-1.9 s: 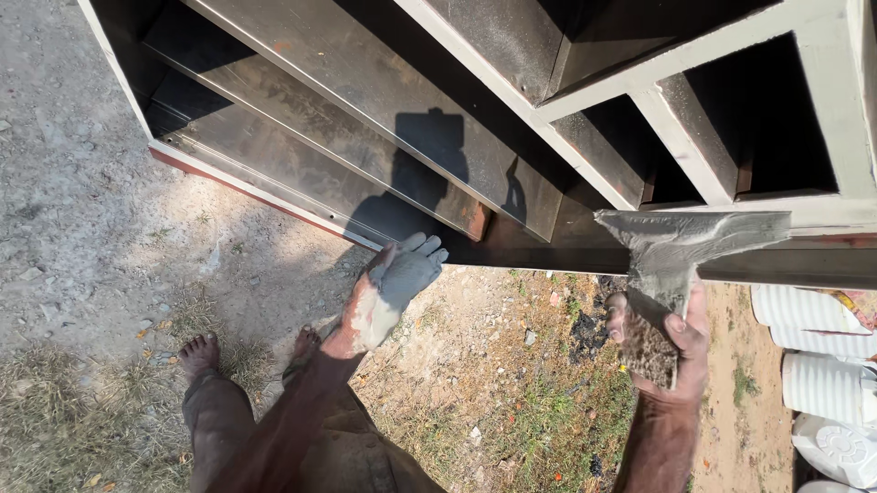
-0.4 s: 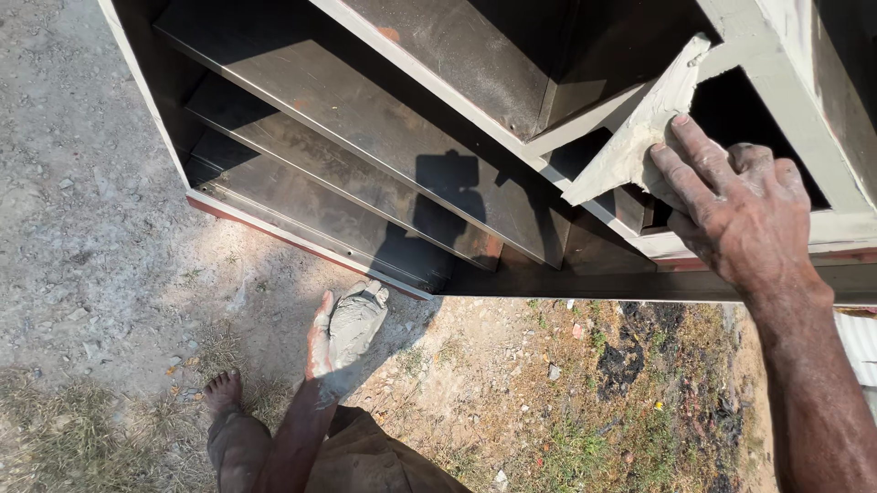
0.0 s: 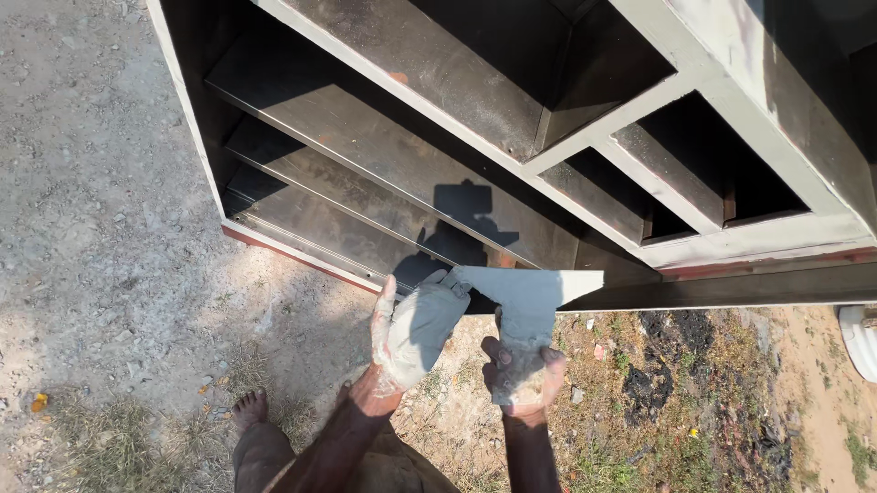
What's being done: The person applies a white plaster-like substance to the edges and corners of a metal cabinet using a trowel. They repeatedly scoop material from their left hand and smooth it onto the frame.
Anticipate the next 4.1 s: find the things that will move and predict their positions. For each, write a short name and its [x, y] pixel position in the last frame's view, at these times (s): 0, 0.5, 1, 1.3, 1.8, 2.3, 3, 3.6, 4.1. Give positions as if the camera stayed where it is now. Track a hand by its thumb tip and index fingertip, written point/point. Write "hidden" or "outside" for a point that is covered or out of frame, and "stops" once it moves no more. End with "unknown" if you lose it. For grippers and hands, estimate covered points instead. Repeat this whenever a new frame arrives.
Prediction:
wide putty scraper: [528, 307] [549, 235] [578, 155] [605, 141] [482, 338] [488, 335] [498, 371] [412, 289] [463, 293]
lump of pale putty: [425, 326] [376, 298] [284, 351] [312, 339] [380, 291] [468, 306] [489, 352] [378, 305] [371, 239]
left hand: [389, 277]/[444, 269] [337, 247]/[405, 247] [237, 312]/[299, 302] [270, 293]/[330, 283] [343, 228]/[424, 237] [485, 256]/[495, 281] [462, 232]/[524, 250] [376, 241]/[422, 247] [337, 187]/[391, 187]
right hand: [550, 355]/[512, 310] [533, 281]/[562, 247] [551, 206]/[592, 171] [581, 203]/[621, 161] [490, 365]/[474, 343] [497, 367]/[489, 340] [522, 362]/[492, 364] [409, 347]/[425, 297] [446, 346]/[459, 302]

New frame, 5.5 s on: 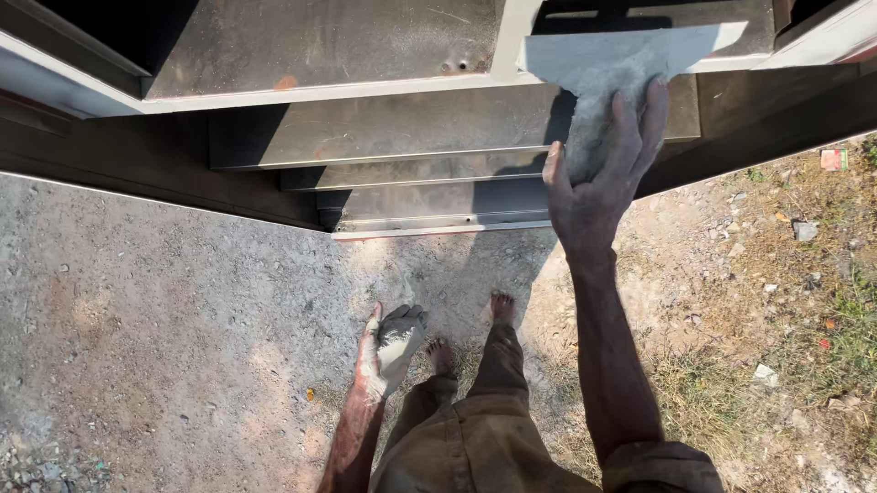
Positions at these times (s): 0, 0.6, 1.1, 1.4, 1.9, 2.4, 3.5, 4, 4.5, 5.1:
wide putty scraper: [607, 79] [568, 22] [574, 23] [563, 11] [559, 28] [539, 45] [634, 43] [639, 56] [651, 23] [591, 44]
lump of pale putty: [397, 345] [384, 362] [385, 365] [382, 365] [389, 362] [392, 366] [398, 371] [409, 365] [413, 365] [420, 356]
left hand: [377, 308]/[405, 309] [362, 327]/[393, 328] [361, 330]/[393, 331] [353, 333]/[388, 328] [366, 327]/[396, 329] [368, 327]/[399, 328] [377, 336]/[409, 334] [393, 333]/[420, 334] [400, 336]/[428, 334] [412, 345]/[428, 323]
right hand: [559, 151]/[619, 107] [521, 91]/[570, 54] [526, 82]/[579, 49] [521, 74]/[573, 38] [516, 99]/[565, 67] [502, 89]/[551, 53] [573, 93]/[641, 63] [577, 103]/[640, 72] [601, 90]/[661, 44] [545, 116]/[598, 75]

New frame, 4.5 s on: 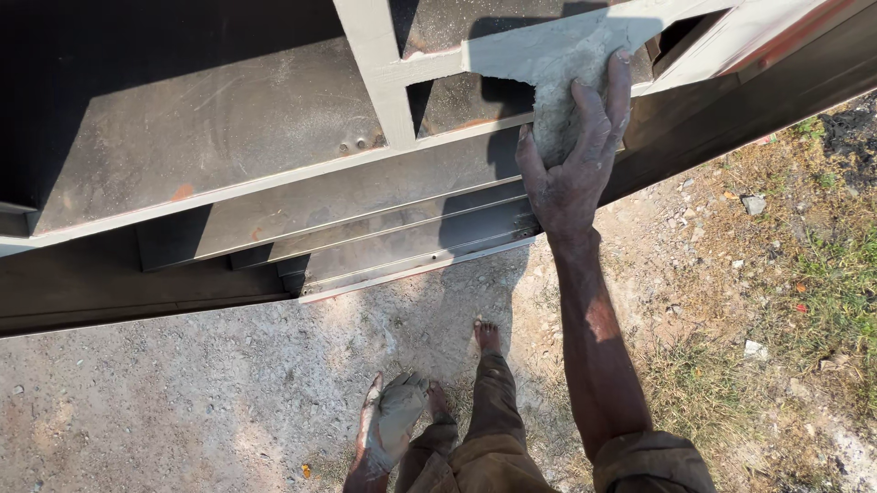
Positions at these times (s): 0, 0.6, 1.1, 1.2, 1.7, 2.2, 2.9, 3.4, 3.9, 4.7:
wide putty scraper: [565, 68] [512, 94] [484, 69] [489, 70] [534, 270] [497, 311] [627, 104] [564, 220] [573, 276] [681, 73]
lump of pale putty: [397, 414] [402, 405] [390, 409] [390, 408] [418, 307] [414, 305] [467, 341] [440, 331] [478, 286] [436, 393]
left hand: [379, 386]/[408, 377] [392, 396]/[405, 368] [407, 392]/[403, 363] [400, 383]/[402, 358] [357, 278]/[423, 248] [353, 292]/[404, 249] [422, 324]/[455, 302] [381, 321]/[422, 276] [444, 251]/[494, 228] [412, 357]/[441, 350]
right hand: [531, 130]/[577, 89] [482, 163]/[524, 124] [453, 136]/[492, 99] [457, 139]/[492, 99] [583, 318]/[549, 301] [532, 357]/[510, 304] [693, 172]/[649, 108] [595, 281]/[561, 220] [597, 335]/[575, 287] [640, 139]/[710, 88]

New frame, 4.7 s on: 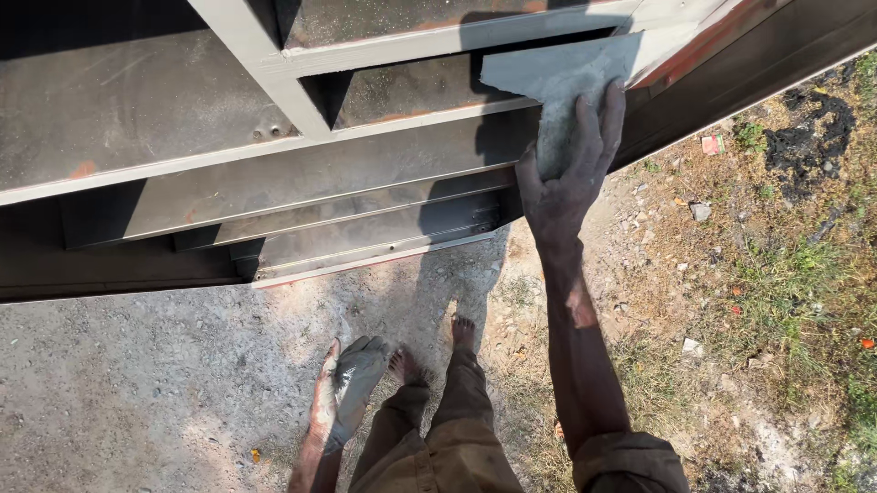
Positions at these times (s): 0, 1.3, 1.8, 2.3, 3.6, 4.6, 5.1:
wide putty scraper: [565, 82] [539, 93] [532, 52] [523, 58] [443, 308] [587, 137] [573, 268]
lump of pale putty: [356, 385] [363, 392] [364, 390] [367, 382] [382, 287] [406, 319] [453, 284]
left hand: [333, 349]/[367, 343] [333, 353]/[364, 347] [333, 355]/[363, 347] [334, 350]/[363, 341] [322, 270]/[372, 235] [353, 307]/[398, 283] [395, 255]/[465, 225]
right hand: [536, 145]/[584, 98] [520, 129]/[562, 92] [499, 103]/[549, 73] [493, 117]/[543, 83] [459, 360]/[446, 302] [574, 180]/[590, 139] [592, 296]/[570, 283]

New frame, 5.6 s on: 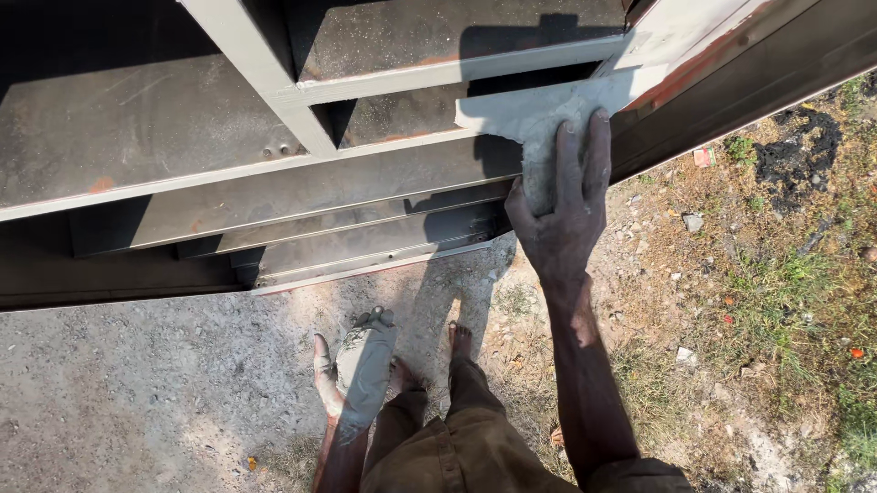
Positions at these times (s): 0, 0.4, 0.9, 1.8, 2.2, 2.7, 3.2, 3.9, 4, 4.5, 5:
wide putty scraper: [551, 118] [519, 90] [514, 119] [438, 358] [407, 352] [420, 311] [418, 334] [551, 306] [522, 292] [529, 298] [709, 72]
lump of pale putty: [364, 368] [348, 386] [352, 377] [417, 330] [391, 338] [414, 296] [362, 329] [452, 278] [468, 268] [417, 273] [375, 309]
left hand: [312, 331]/[370, 312] [301, 347]/[355, 329] [309, 345]/[361, 327] [417, 252]/[472, 245] [273, 250]/[345, 205] [266, 263]/[332, 247] [309, 291]/[380, 281] [418, 231]/[477, 227] [459, 222]/[489, 221] [413, 226]/[442, 245] [375, 266]/[403, 279]
right hand: [526, 182]/[567, 126] [500, 155]/[535, 101] [495, 173]/[526, 117] [486, 342]/[433, 345] [469, 345]/[408, 368] [432, 383]/[410, 303] [413, 406]/[417, 345] [567, 343]/[560, 310] [528, 352]/[536, 300] [555, 343]/[520, 323] [688, 92]/[731, 46]

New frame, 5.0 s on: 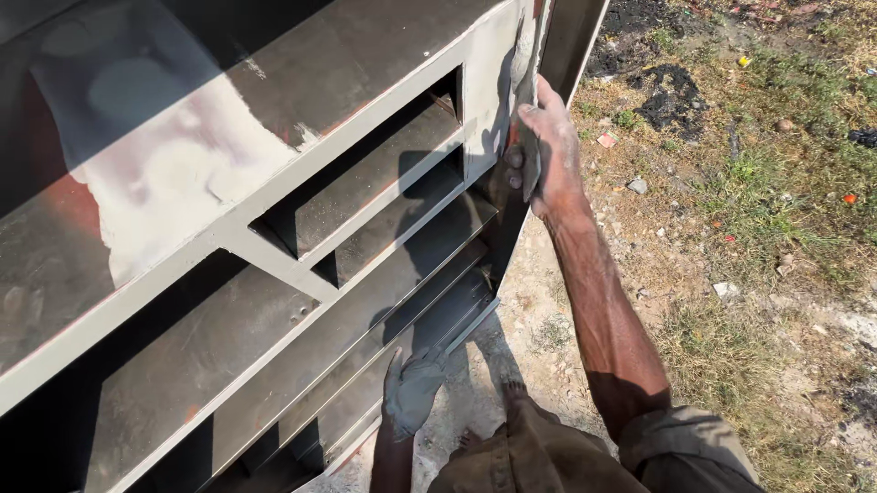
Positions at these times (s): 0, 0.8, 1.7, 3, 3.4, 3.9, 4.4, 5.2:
wide putty scraper: [528, 89] [525, 79] [487, 98] [481, 299] [504, 145] [491, 121] [454, 139] [449, 369]
lump of pale putty: [417, 388] [406, 396] [398, 321] [402, 316] [384, 398] [384, 396] [380, 394] [421, 297]
left hand: [396, 352]/[424, 348] [384, 361]/[418, 355] [373, 290]/[397, 281] [374, 280]/[413, 275] [364, 359]/[395, 349] [360, 360]/[391, 351] [359, 360]/[389, 350] [384, 248]/[441, 251]
right hand: [523, 106]/[530, 68] [514, 86]/[530, 61] [461, 124]/[498, 93] [510, 328]/[497, 313] [509, 150]/[502, 127] [488, 120]/[499, 99] [433, 141]/[470, 130] [484, 404]/[449, 362]

